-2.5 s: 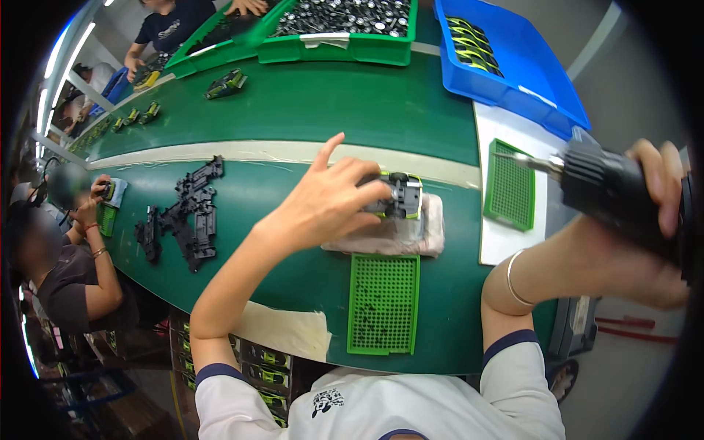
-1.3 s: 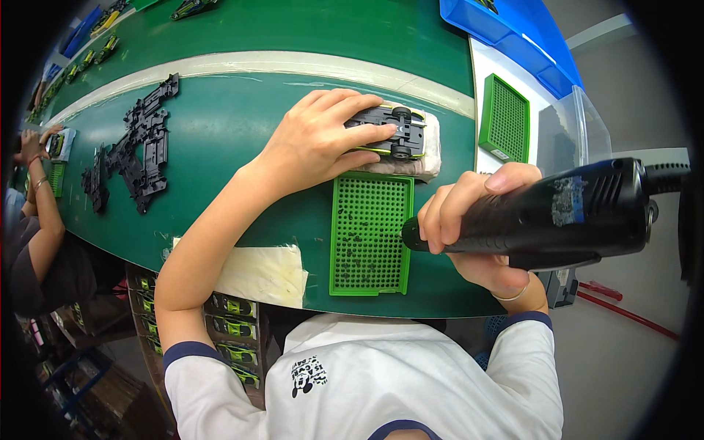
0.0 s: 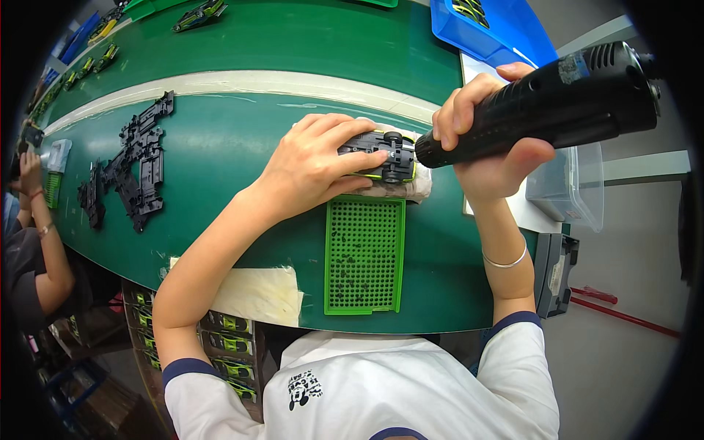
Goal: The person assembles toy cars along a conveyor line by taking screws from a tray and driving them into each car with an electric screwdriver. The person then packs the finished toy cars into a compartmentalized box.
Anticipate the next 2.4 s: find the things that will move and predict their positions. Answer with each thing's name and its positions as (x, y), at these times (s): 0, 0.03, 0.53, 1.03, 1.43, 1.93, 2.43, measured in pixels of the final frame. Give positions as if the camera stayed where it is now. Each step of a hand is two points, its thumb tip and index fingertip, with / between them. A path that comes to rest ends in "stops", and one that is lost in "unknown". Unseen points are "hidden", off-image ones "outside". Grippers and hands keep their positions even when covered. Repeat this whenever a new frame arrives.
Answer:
black electric screwdriver: (544, 108) (544, 109) (535, 248) (522, 249) (522, 133) outside (339, 9)
lime and black toy car: (368, 156) (368, 157) (368, 152) (364, 153) (347, 153) (345, 156) (340, 163)
left hand: (361, 180)/(380, 156) (361, 180)/(380, 156) (357, 174)/(378, 152) (341, 175)/(348, 137) (306, 176)/(293, 156) (315, 174)/(302, 156) (315, 177)/(303, 158)
right hand: (554, 160)/(492, 55) (554, 161)/(493, 55) (540, 342)/(509, 218) (517, 333)/(491, 216) (609, 301)/(567, 19) (355, 67)/outside (319, 119)/(292, 26)

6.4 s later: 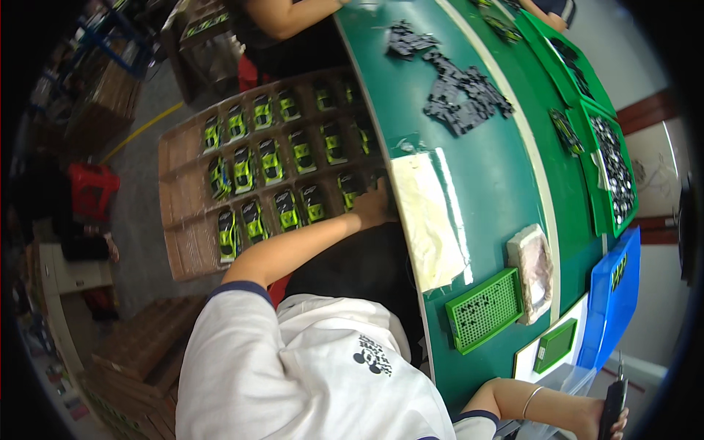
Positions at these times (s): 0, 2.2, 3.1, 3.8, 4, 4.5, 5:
black electric screwdriver: (614, 407) hidden (618, 387) (590, 359) (588, 350) (590, 359) (586, 374)
lime and black toy car: (567, 132) (567, 132) (566, 267) (549, 278) (549, 277) stops
left hand: (393, 216)/(382, 179) (479, 309)/(501, 323) (533, 258)/(552, 251) (523, 276)/(538, 269) (526, 276)/(539, 269) (500, 306)/(519, 297) (501, 315)/(506, 309)

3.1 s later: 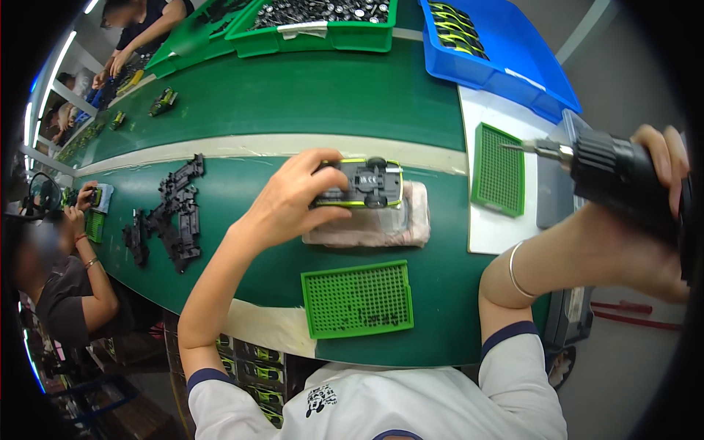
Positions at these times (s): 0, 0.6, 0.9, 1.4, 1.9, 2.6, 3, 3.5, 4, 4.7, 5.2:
black electric screwdriver: (621, 178) (493, 262) (477, 250) (490, 267) (502, 303) (511, 311) (517, 287) (508, 151) (492, 155) (431, 257) (426, 265)
lime and black toy car: (354, 184) (367, 210) (364, 210) (358, 210) (358, 210) (358, 210) (358, 210) (367, 209) (367, 210) (358, 208) (360, 206)
left hand: (341, 212)/(338, 185) (364, 228)/(359, 208) (364, 226)/(358, 208) (379, 279)/(374, 258) (388, 285)/(381, 281) (395, 287)/(371, 280) (374, 256)/(377, 229) (358, 232)/(369, 212) (361, 232)/(371, 212) (327, 229)/(312, 202) (324, 230)/(314, 205)

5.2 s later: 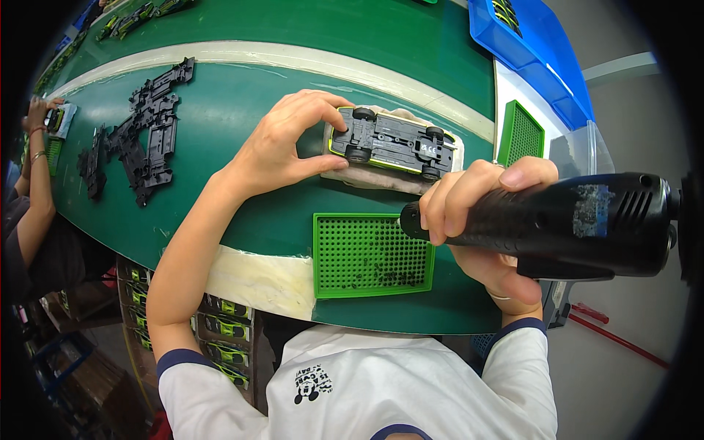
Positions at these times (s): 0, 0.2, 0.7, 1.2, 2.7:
black electric screwdriver: (544, 222) (553, 225) (568, 239) (566, 234) outside
lime and black toy car: (391, 143) (394, 145) (394, 145) (394, 145) (381, 154)
left hand: (339, 164)/(337, 130) (360, 201)/(361, 174) (383, 212)/(379, 210) (375, 206)/(370, 203) (338, 163)/(325, 144)
right hand: (556, 324)/(537, 143) (555, 340)/(545, 174) (587, 363)/(624, 186) (574, 365)/(612, 173) (404, 40)/outside

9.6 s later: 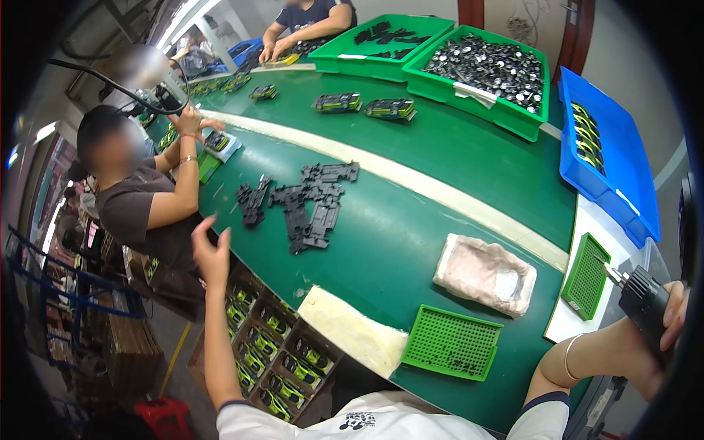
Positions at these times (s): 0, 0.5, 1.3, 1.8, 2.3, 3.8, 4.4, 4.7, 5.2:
black electric screwdriver: hidden hidden (611, 329) (582, 326) (583, 327) (594, 327) (579, 317) (576, 317) (559, 246)
lime and black toy car: (389, 109) (389, 112) (496, 268) (492, 271) (491, 270) (489, 271) (490, 272) (484, 269) (483, 268)
left hand: (227, 235)/(212, 225) (379, 121)/(383, 106) (476, 282)/(491, 269) (472, 284)/(487, 273) (467, 284)/(486, 272) (469, 285)/(483, 271) (468, 287)/(486, 270) (455, 276)/(468, 245) (449, 278)/(445, 256)

